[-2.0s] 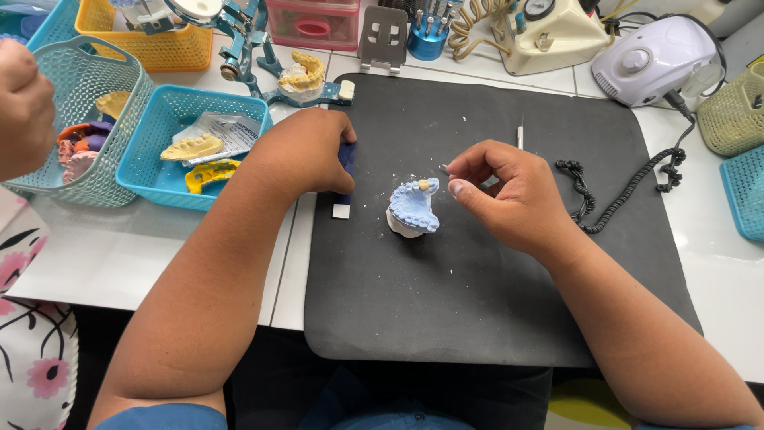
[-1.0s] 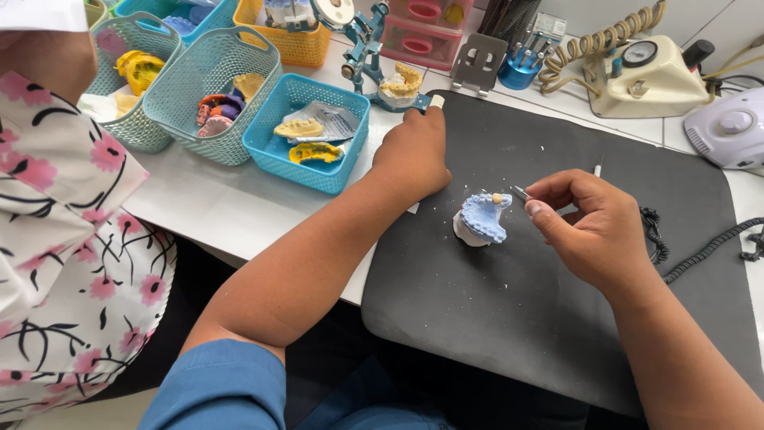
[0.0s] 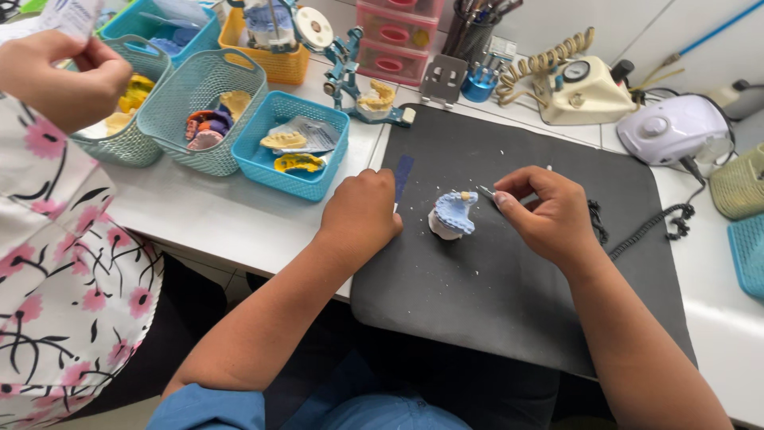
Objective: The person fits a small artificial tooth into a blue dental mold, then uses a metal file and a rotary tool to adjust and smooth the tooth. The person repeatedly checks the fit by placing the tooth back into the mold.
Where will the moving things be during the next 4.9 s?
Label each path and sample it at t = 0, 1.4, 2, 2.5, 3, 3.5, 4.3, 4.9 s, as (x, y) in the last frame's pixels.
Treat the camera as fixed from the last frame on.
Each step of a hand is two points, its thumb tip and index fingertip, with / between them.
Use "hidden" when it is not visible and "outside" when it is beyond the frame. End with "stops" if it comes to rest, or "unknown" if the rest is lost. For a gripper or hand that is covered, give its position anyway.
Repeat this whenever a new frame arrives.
blue and red articulating paper strip: (402, 177) (409, 174) (458, 120) (529, 145) (520, 143) (498, 223) (481, 156) (512, 182)
left hand: (390, 215)/(381, 196) (394, 213)/(384, 183) (437, 148)/(423, 130) (505, 176)/(493, 158) (511, 197)/(503, 161) (509, 211)/(525, 166) (491, 166)/(488, 169) (465, 209)/(458, 188)
right hand: (498, 196)/(499, 188) (493, 194)/(493, 188) (492, 191)/(487, 186) (508, 193)/(504, 199) (534, 199)/(521, 207) (524, 219)/(518, 226) (511, 202)/(508, 206) (520, 214)/(528, 228)

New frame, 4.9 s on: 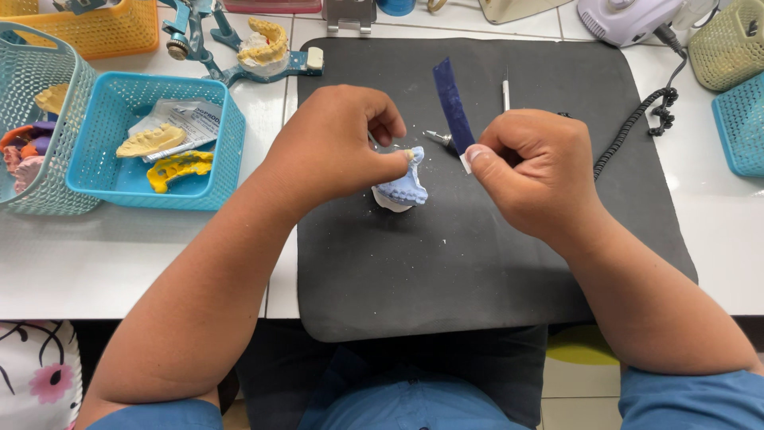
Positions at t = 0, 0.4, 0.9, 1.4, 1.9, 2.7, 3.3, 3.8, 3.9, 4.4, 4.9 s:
blue and red articulating paper strip: (454, 112) (433, 133) (422, 151) (424, 157) (424, 167) (422, 166) (421, 167) (422, 167) (424, 169) (422, 168) (421, 163)
small artificial tooth: (409, 155) (404, 147) (398, 135) (402, 144) (404, 153) (407, 154) hidden hidden hidden (405, 155) (406, 156)
left hand: (405, 160)/(392, 134) (405, 165)/(394, 154) (396, 147)/(385, 135) (403, 158)/(390, 144) (404, 166)/(393, 150) (405, 167)/(396, 156) (400, 152)/(392, 153) (405, 152)/(398, 157) (404, 152)/(399, 155) (403, 164)/(397, 151) (402, 165)/(394, 156)
right hand: (471, 151)/(485, 166) (455, 174)/(467, 182) (448, 188)/(465, 193) (449, 195)/(466, 199) stops

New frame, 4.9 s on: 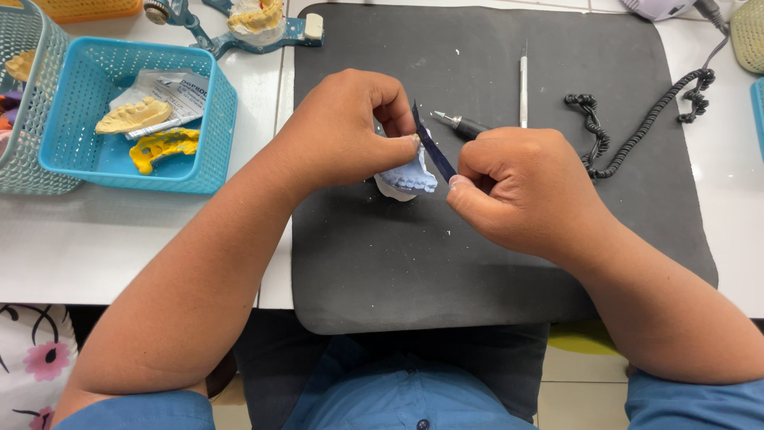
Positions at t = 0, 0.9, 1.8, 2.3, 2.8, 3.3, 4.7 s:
blue and red articulating paper strip: (431, 146) (434, 144) (441, 165) (470, 128) (456, 146) (444, 158) (446, 162)
right hand: (456, 184)/(477, 188) (460, 177)/(479, 181) (436, 130)/(450, 143) (465, 106)/(478, 118) (451, 129)/(462, 140) (441, 139)/(454, 148) (453, 138)/(468, 150)

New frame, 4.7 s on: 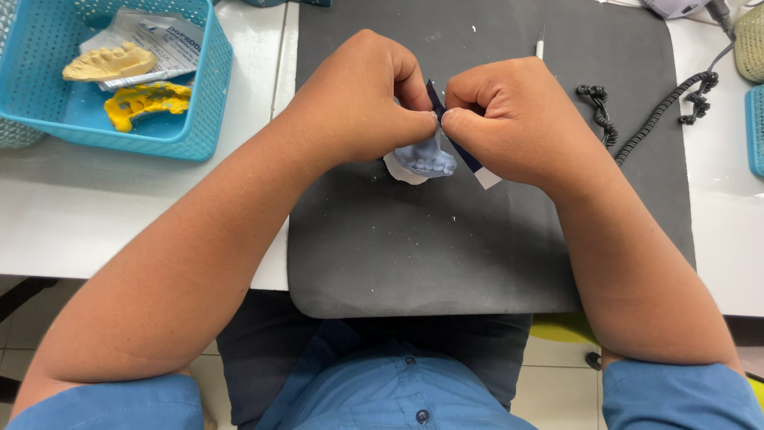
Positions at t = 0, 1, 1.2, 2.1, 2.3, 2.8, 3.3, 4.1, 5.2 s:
blue and red articulating paper strip: (461, 143) (544, 46) stops
small artificial tooth: hidden (463, 98) (461, 119) (471, 157) (471, 160) stops
black rotary handpiece with coiled cord: hidden (513, 132) (494, 116) (542, 146) (545, 149) (541, 149) (535, 155) stops
left hand: (425, 126)/(411, 118) (456, 111)/(447, 91) (456, 138)/(457, 110) (467, 178)/(466, 147) (468, 184)/(465, 151) (470, 188)/(470, 153) (470, 188)/(469, 157) (463, 185)/(467, 154) (462, 183)/(467, 154)
right hand: (461, 120)/(475, 134) (502, 123)/(525, 84) (485, 137)/(493, 111) (451, 190)/(529, 154) (453, 194)/(536, 158) (453, 195)/(530, 155) (454, 197)/(534, 164) stops

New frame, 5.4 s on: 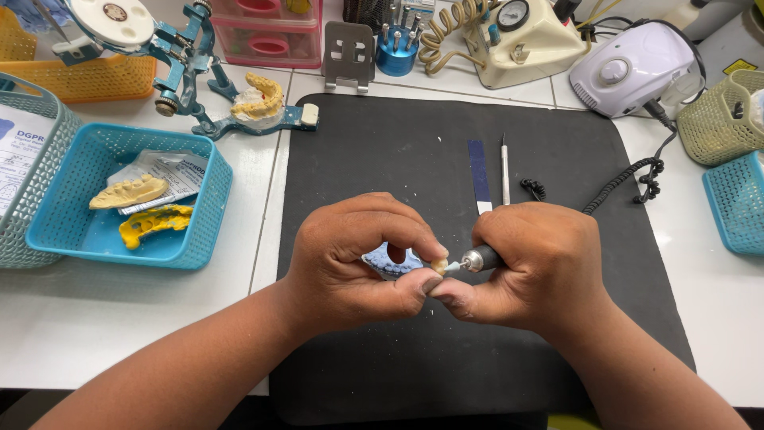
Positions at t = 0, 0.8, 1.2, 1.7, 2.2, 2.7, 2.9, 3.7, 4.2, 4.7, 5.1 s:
small artificial tooth: (438, 265) (437, 265) (437, 265) (438, 266) (438, 262) (437, 260) (438, 260) (440, 253) (440, 264) (439, 275) (439, 292)
black rotary handpiece with coiled cord: (487, 257) (487, 258) (487, 258) (488, 254) (490, 255) (489, 255) (489, 255) (522, 232) (515, 279) (507, 271) (490, 270)
left hand: (431, 283)/(431, 259) (429, 282)/(428, 259) (429, 282)/(428, 258) (429, 283)/(429, 260) (432, 279)/(427, 256) (431, 274)/(428, 255) (431, 276)/(429, 257) (437, 268)/(429, 250) (439, 272)/(439, 258) (435, 293)/(429, 275) (433, 311)/(421, 297)
right hand: (423, 293)/(497, 260) (425, 295)/(500, 263) (424, 295)/(499, 263) (424, 297)/(499, 259) (427, 294)/(497, 261) (427, 294)/(496, 262) (428, 294)/(497, 261) (463, 259)/(504, 248) (444, 262)/(449, 248) (441, 304)/(496, 260) (423, 321)/(501, 268)

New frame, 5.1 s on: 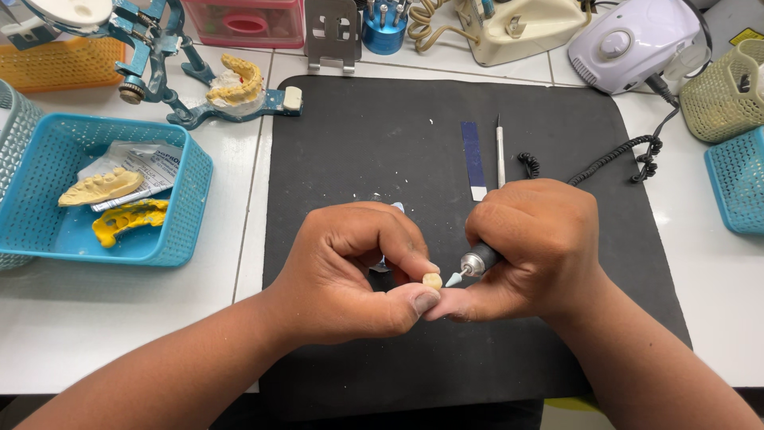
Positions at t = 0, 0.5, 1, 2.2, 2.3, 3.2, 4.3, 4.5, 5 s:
black rotary handpiece with coiled cord: (485, 256) (476, 260) (474, 261) (472, 262) (471, 261) (467, 263) stops
right hand: (416, 311)/(496, 253) (411, 309)/(491, 263) (411, 309)/(485, 260) (412, 301)/(486, 259) (411, 301)/(485, 259) (406, 304)/(480, 262) (409, 307)/(477, 260) (407, 306)/(476, 261) (405, 305)/(470, 261)

